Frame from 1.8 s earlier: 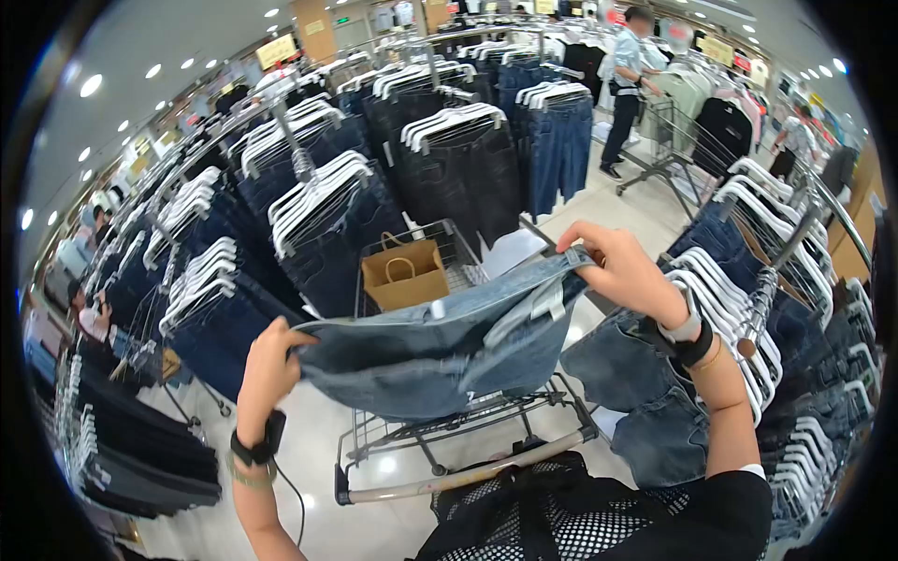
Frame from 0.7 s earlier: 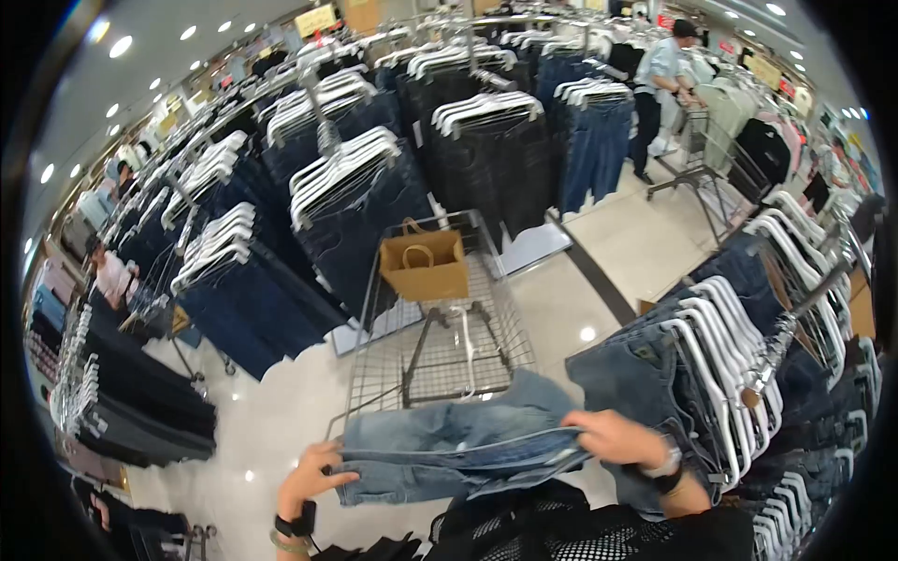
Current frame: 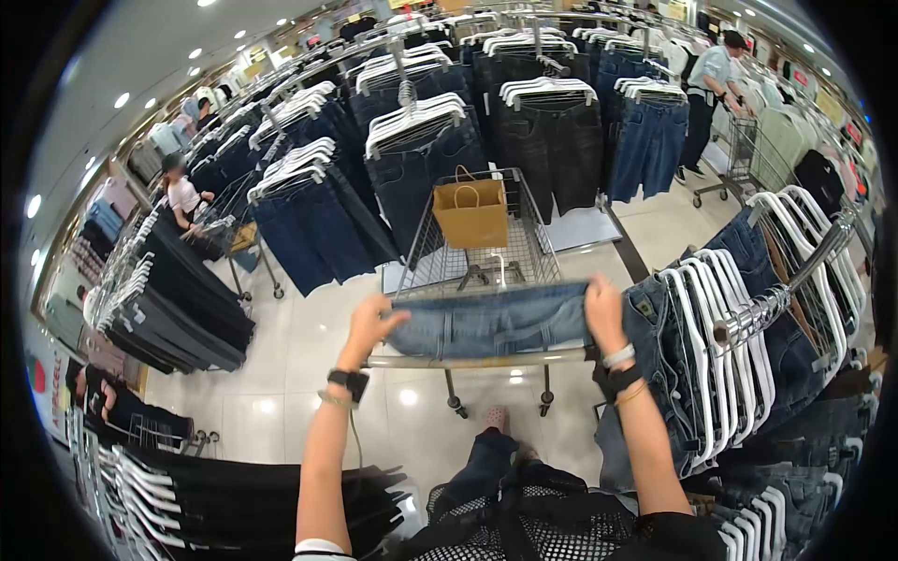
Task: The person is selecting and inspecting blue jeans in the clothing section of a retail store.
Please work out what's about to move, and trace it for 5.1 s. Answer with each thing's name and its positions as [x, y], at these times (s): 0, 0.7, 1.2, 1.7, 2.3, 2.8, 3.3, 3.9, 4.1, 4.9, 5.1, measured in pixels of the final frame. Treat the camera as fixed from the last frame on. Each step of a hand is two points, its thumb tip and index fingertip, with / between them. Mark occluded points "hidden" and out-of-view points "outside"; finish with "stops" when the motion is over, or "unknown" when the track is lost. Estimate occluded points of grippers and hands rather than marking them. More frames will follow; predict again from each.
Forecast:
light blue denim shorts: [488, 323] [479, 368] [413, 338] [434, 361] [431, 350] [431, 350] [442, 375] [455, 368] [457, 362] [421, 318] [426, 321]
white clip hanger: [502, 269] [502, 269] [502, 269] [502, 269] [502, 269] [498, 298] [503, 294] [494, 264] [465, 242] [415, 286] [433, 283]
left hand: [409, 317]/[384, 313] [348, 382]/[323, 389] [412, 335]/[411, 313] [316, 246]/[304, 248] [363, 207]/[354, 211] [417, 247]/[414, 234] [372, 354]/[351, 339] [372, 357]/[348, 340] [371, 358]/[356, 345] [345, 286]/[358, 288] [369, 290]/[374, 282]
right hand: [592, 282]/[588, 278] [597, 322]/[608, 319] [532, 346]/[538, 333] [530, 346]/[536, 332] [499, 279]/[501, 273] [498, 333]/[495, 321] [491, 341]/[505, 337] [488, 274]/[493, 274] [496, 267]/[495, 263] [469, 308]/[458, 292] [473, 290]/[484, 297]

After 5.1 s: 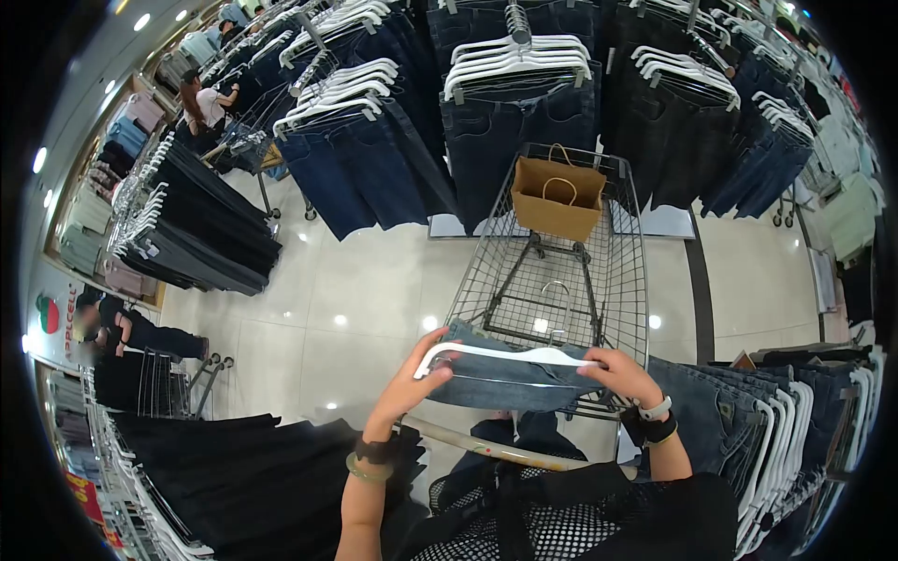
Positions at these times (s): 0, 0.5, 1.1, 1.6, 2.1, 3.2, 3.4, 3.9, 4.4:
light blue denim shorts: [508, 379] [526, 378] [489, 404] [477, 416] [458, 432] [474, 490] [486, 496] outside hidden
white clip hanger: [536, 356] [624, 297] [629, 288] [603, 319] stops
left hand: [449, 364]/[453, 339] [467, 384]/[455, 345] [440, 477]/[435, 452] [456, 504]/[455, 489] [419, 440]/[419, 434] [419, 464]/[415, 441] [395, 449]/[385, 445] [325, 498]/[312, 499] [191, 462]/[162, 467]
right hand: [580, 369]/[587, 371] [644, 335]/[641, 324] [633, 308]/[632, 307] [516, 357]/[529, 331] [517, 385]/[527, 382] [530, 437]/[520, 404] [552, 453]/[545, 430] outside unknown

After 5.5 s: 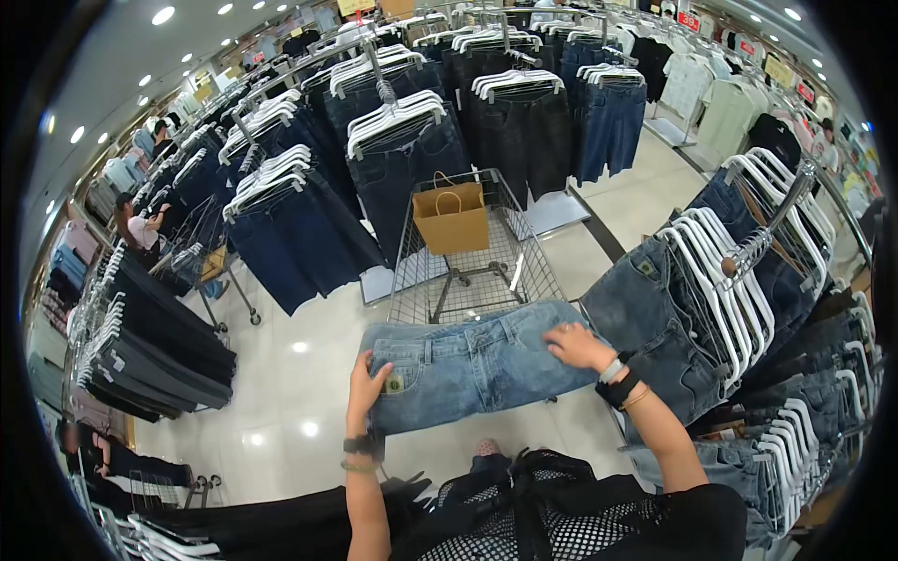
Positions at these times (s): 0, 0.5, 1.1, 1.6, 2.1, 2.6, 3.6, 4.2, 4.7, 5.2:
light blue denim shorts: [480, 367] [451, 345] [459, 316] [397, 269] [397, 269] [424, 312] [400, 309] [380, 319] [375, 330] [405, 330]
white clip hanger: [518, 269] [523, 276] [535, 252] [481, 283] [463, 328] [438, 294] [470, 308] [466, 311] [461, 315] [458, 326]
left hand: [390, 363]/[371, 345] [387, 369]/[371, 352] [385, 368]/[372, 350] [374, 293]/[363, 273] [384, 334]/[378, 321] [401, 351]/[387, 340] [374, 347]/[370, 346] [369, 346]/[365, 344] [366, 348]/[361, 344] [357, 346]/[351, 332]
right hand: [553, 340]/[545, 323] [518, 284]/[532, 295] [537, 237]/[541, 251] [567, 276]/[573, 289] [401, 316]/[396, 294] [388, 278]/[390, 290] [378, 308]/[388, 302] [371, 315]/[383, 309] [367, 324]/[381, 317] [362, 340]/[371, 327]

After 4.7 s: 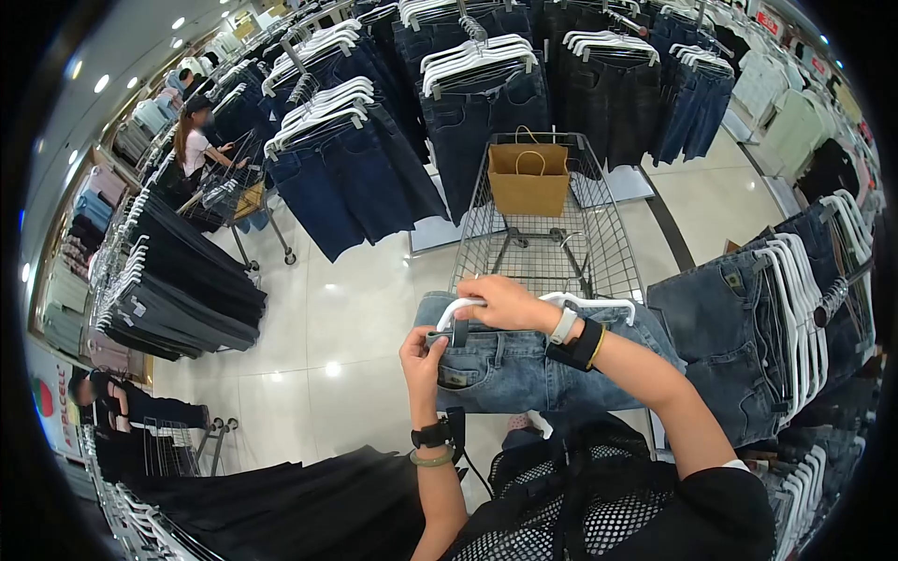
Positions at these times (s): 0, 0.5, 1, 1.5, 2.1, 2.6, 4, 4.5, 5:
light blue denim shorts: [530, 370] [561, 381] [567, 358] [589, 352] [612, 350] [608, 345] [587, 355] stops
white clip hanger: [547, 300] [546, 309] [528, 307] [528, 309] [555, 303] [542, 288] [526, 295] stops
left hand: [446, 338]/[440, 332] [436, 336]/[429, 316] [427, 327]/[433, 322] [600, 302]/[607, 266] [607, 320]/[598, 315] [601, 297]/[596, 284] [597, 291]/[589, 277] [602, 301]/[593, 291] [607, 302]/[599, 290]
right hand: [457, 314]/[472, 304] [446, 331]/[457, 313] [610, 323]/[602, 305] [614, 335]/[609, 311] [632, 330]/[624, 294] [632, 327]/[628, 311] [624, 312]/[629, 302] [628, 318]/[625, 308] [624, 318]/[624, 311]

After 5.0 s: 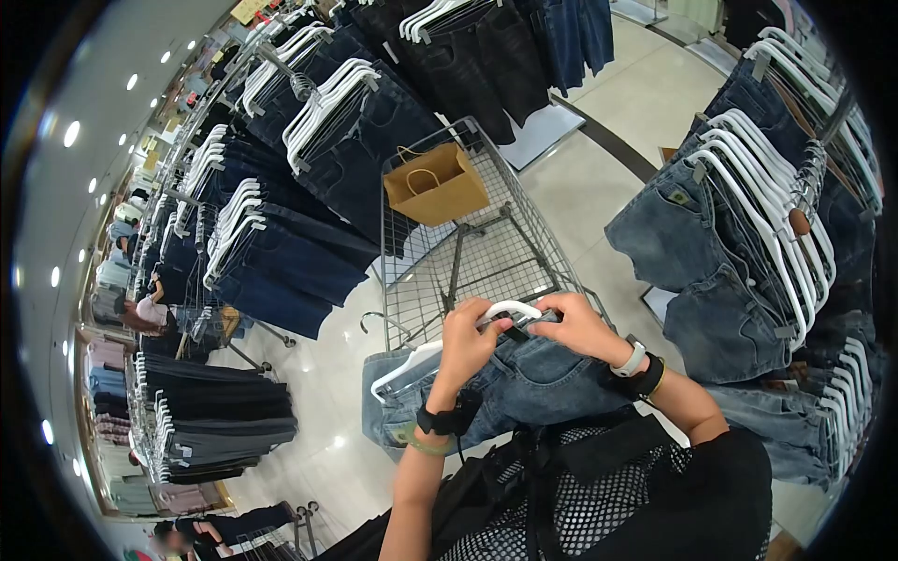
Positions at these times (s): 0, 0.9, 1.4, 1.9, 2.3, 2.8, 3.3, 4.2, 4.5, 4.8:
light blue denim shorts: [502, 386] [493, 391] [561, 310] [704, 309] [676, 283] [692, 289] stops
white clip hanger: [435, 345] [441, 355] [690, 248] [796, 258] [746, 243] [753, 249] stops
metal wire shopping cart: [474, 259] [474, 259] [474, 259] [474, 259] [474, 259] [467, 277] [472, 278] [490, 263] [493, 254] [505, 243]
left hand: [507, 321]/[496, 310] [398, 404]/[368, 391] [419, 415]/[403, 407] [560, 398]/[556, 393] [620, 408]/[619, 374] [460, 403]/[455, 411] [466, 400]/[463, 411] [497, 377]/[489, 391] [503, 375]/[494, 390] [504, 368]/[494, 383]
right hand: [532, 330]/[534, 319] [497, 353]/[510, 350] [819, 412]/[797, 406] [839, 377]/[829, 378] [795, 330]/[793, 330] [667, 370]/[665, 351] outside [593, 348]/[605, 347] [602, 344]/[616, 345] [603, 349]/[615, 351]

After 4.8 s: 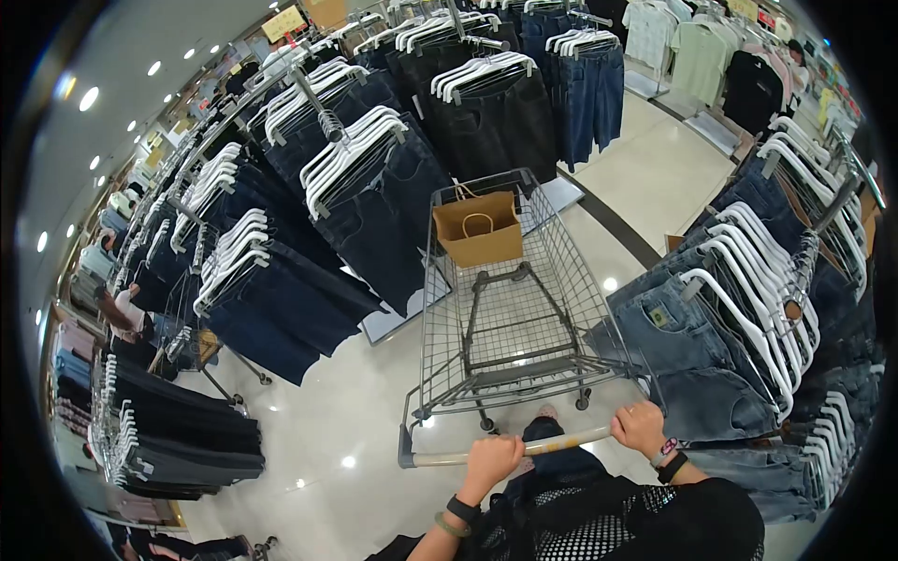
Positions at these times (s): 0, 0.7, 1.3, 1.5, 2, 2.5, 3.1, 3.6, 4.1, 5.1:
metal wire shopping cart: [512, 316] [537, 214] [516, 163] [511, 151] [535, 191] [503, 259] [505, 279] [508, 255] [553, 209] [578, 137]
left hand: [518, 440]/[506, 452] [493, 337]/[480, 345] [504, 267]/[494, 272] [510, 250]/[500, 255] [509, 238]/[500, 240] [478, 287]/[467, 289] [464, 287]/[455, 289] [475, 276]/[466, 279] [489, 247]/[479, 251] [532, 189]/[525, 194]
right hand: [612, 422]/[623, 423] [579, 369]/[587, 377] [568, 321]/[573, 333] [567, 302]/[569, 314] [556, 298]/[558, 311] [529, 355]/[532, 367] [517, 356]/[520, 369] [530, 342]/[534, 353] [510, 290]/[515, 290] [378, 75]/[383, 58]

